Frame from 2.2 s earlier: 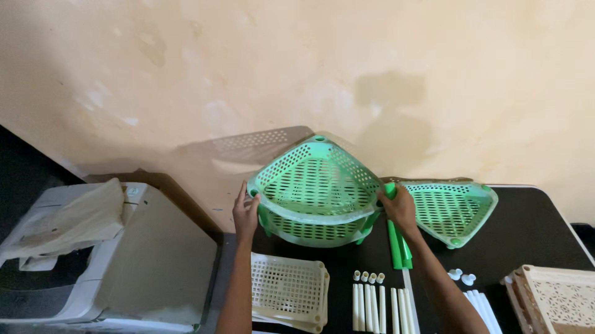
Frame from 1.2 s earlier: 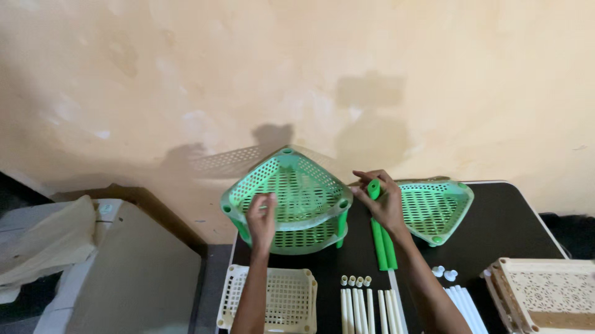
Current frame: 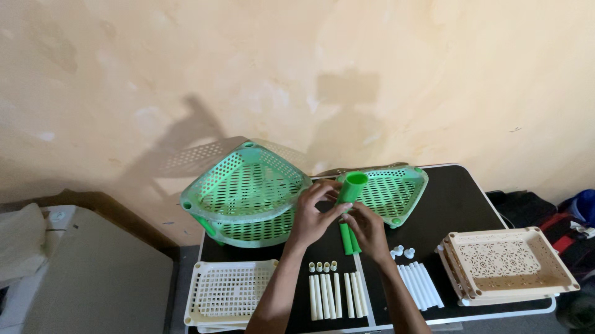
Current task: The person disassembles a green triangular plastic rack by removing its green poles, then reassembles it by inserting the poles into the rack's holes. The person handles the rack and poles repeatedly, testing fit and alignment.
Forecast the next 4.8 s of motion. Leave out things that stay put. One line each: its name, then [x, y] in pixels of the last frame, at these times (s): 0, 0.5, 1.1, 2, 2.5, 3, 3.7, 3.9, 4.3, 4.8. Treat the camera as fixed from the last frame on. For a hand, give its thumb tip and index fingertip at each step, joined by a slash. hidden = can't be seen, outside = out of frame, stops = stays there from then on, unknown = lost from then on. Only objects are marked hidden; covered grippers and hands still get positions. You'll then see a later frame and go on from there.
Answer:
green triangular basket tray: [245, 186] [245, 186] [245, 186] [245, 186] [245, 186] [245, 186] [245, 186] [245, 186] [248, 176] [248, 156]
green triangular basket with legs: [251, 232] [251, 232] [251, 232] [251, 232] [251, 232] [251, 232] [251, 232] [251, 232] [269, 218] [201, 195]
green plastic pole: [349, 195] [363, 222] [349, 239] [333, 229] [335, 224] [333, 229] stops
green plastic pole: [305, 206] [305, 206] [305, 206] [305, 206] [305, 206] [305, 206] [305, 206] [305, 206] [295, 205] [254, 211]
left hand: [350, 204]/[345, 187] [355, 230]/[365, 222] [351, 253]/[345, 244] [336, 234]/[331, 230] [339, 233]/[334, 226] [348, 184]/[346, 173] [183, 195]/[179, 189] [193, 207]/[180, 195] [208, 209]/[200, 201] [194, 169]/[179, 153]
right hand: [344, 218]/[343, 206] [373, 205]/[372, 186] [357, 242]/[356, 229] [343, 250]/[347, 239] [348, 249]/[351, 237] [365, 185]/[369, 171] [219, 182]/[216, 170] [201, 198]/[199, 182] [204, 207]/[205, 194] [212, 165]/[216, 146]

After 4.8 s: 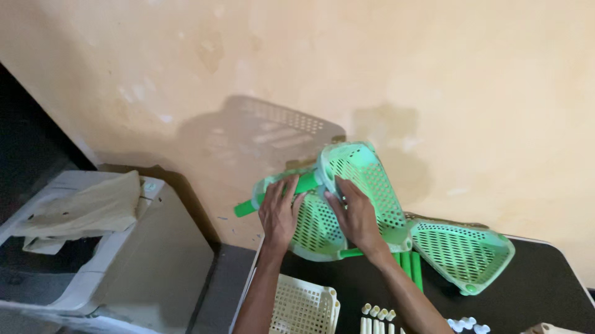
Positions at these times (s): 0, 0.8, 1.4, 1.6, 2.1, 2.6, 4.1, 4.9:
green triangular basket tray: [364, 195] [436, 235] [434, 259] [439, 264] [450, 237] [439, 266] [450, 241] [442, 250]
green triangular basket with legs: [307, 221] [339, 236] [333, 241] [331, 241] [346, 214] [337, 216] [340, 223] [349, 199]
green plastic pole: [353, 252] [398, 285] [390, 301] [387, 309] [403, 271] [378, 255] [399, 171] [422, 165]
left hand: [303, 193]/[295, 174] [438, 238]/[442, 214] [419, 236]/[425, 216] [419, 240]/[432, 216] [425, 258]/[443, 245] [433, 318]/[453, 311] [422, 233]/[421, 203] [426, 261]/[438, 258]
right hand: [328, 195]/[334, 177] [446, 246]/[447, 222] [451, 254]/[446, 224] [454, 251]/[449, 224] [496, 226]/[489, 191] [440, 192]/[433, 200] [448, 245]/[449, 220] [466, 170]/[472, 162]

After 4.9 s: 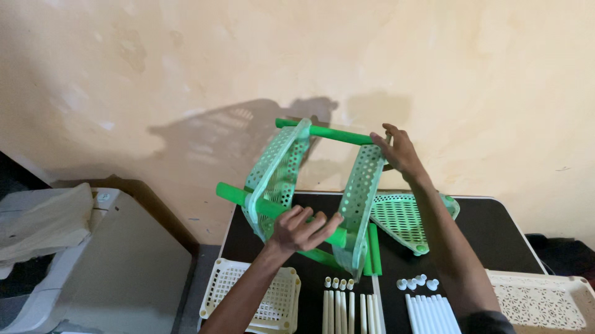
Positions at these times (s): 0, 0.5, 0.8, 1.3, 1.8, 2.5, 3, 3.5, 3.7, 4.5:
green triangular basket tray: [360, 209] [369, 213] [367, 192] [372, 168] [355, 176] [370, 166] [398, 176] [402, 201] [395, 205] [341, 166]
green triangular basket with legs: [276, 176] [280, 173] [276, 164] [289, 172] [285, 192] [285, 197] [281, 220] [276, 223] [277, 226] [269, 227]
green plastic pole: [340, 135] [350, 139] [355, 118] [329, 156] [303, 184] [261, 177] [220, 192] [220, 199] [221, 203] [222, 212]
left hand: [335, 218]/[340, 212] [339, 253]/[335, 241] [341, 257]/[332, 239] [351, 176]/[346, 142] [334, 192]/[326, 170] [273, 176]/[264, 165] [228, 186]/[224, 186] [227, 193]/[227, 193] [227, 197]/[228, 197] [261, 192]/[272, 186]
right hand: [373, 134]/[383, 127] [378, 149]/[377, 155] [387, 135]/[388, 130] [356, 170]/[360, 147] [343, 194]/[338, 167] [382, 179]/[378, 153] [415, 197]/[414, 171] [423, 227]/[425, 201] [416, 231]/[420, 205] [342, 231]/[321, 226]

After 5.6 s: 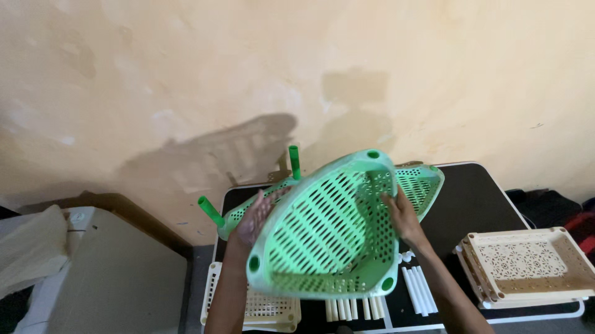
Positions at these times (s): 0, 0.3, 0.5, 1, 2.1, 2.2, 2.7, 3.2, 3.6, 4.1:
green triangular basket tray: [327, 230] [358, 191] [354, 199] [411, 186] [419, 186] [417, 185] [410, 190] [416, 188] stops
left hand: [261, 190]/[288, 191] [261, 202]/[273, 192] [300, 211]/[287, 200] [355, 198]/[336, 188] [377, 192]/[362, 184] [377, 194]/[363, 189] [374, 200]/[364, 196] [371, 204]/[366, 204] [377, 173]/[373, 168] [256, 198]/[252, 195]
right hand: [386, 197]/[388, 183] [419, 188]/[424, 176] [414, 196]/[423, 182] [465, 201]/[465, 189] [444, 190]/[450, 192] [442, 190]/[448, 191] [433, 197]/[439, 196] [443, 190]/[447, 187] [413, 170]/[408, 166] [323, 184]/[321, 177]

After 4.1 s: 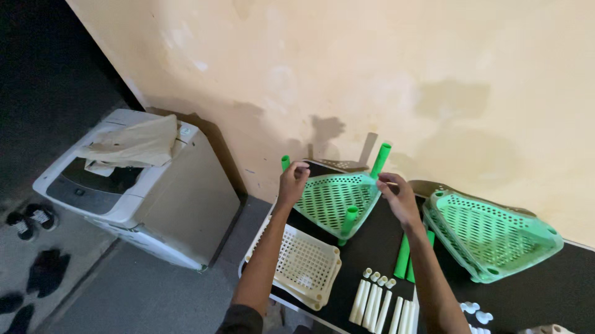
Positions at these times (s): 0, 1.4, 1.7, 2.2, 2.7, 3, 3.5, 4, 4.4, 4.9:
green triangular basket with legs: [337, 201] [325, 192] [348, 189] [346, 201] [363, 216] [369, 222] [389, 175] [387, 168] [368, 167] [347, 183]
green plastic pole: [286, 167] [286, 136] [321, 115] [409, 175] [447, 195] [451, 207] [466, 230] [466, 219] [482, 232] [420, 205]
left hand: [308, 170]/[306, 166] [289, 152]/[288, 150] [316, 139]/[317, 126] [386, 188]/[386, 165] [399, 210]/[397, 164] [391, 238]/[395, 171] [390, 240]/[404, 175] [372, 211]/[358, 155] [329, 196]/[312, 159] [301, 182]/[294, 167]
right hand: [379, 183]/[379, 175] [372, 190]/[377, 177] [427, 183]/[437, 169] [405, 198]/[415, 163] [430, 197]/[436, 179] [432, 210]/[437, 189] [408, 221]/[412, 185] [447, 215]/[463, 194] [472, 202]/[503, 182] [410, 189]/[421, 176]

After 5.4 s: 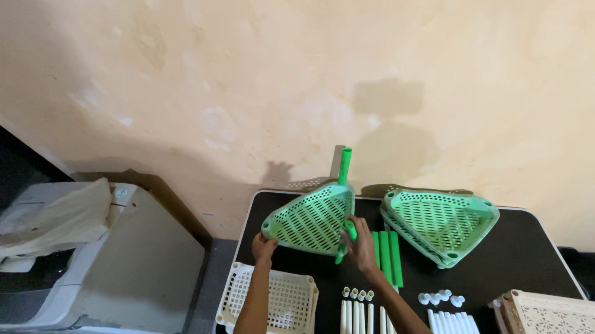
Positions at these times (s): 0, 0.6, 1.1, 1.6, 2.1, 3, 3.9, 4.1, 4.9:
green plastic pole: [350, 232] [338, 240] [383, 222] [380, 230] [388, 234] [377, 259] [357, 253] [362, 251] [361, 256]
left hand: [278, 236]/[268, 226] [267, 237]/[259, 233] [330, 218]/[335, 231] [369, 216]/[376, 215] [386, 242]/[392, 229] [378, 262]/[375, 257] [363, 254]/[356, 251] [371, 251]/[363, 243] [287, 229]/[288, 226]
right hand: [341, 231]/[346, 217] [330, 242]/[336, 222] [368, 213]/[367, 199] [361, 256]/[356, 230] [410, 241]/[383, 247] [381, 263]/[381, 254] [405, 301]/[400, 297] [411, 299]/[407, 295] [348, 228]/[347, 216]

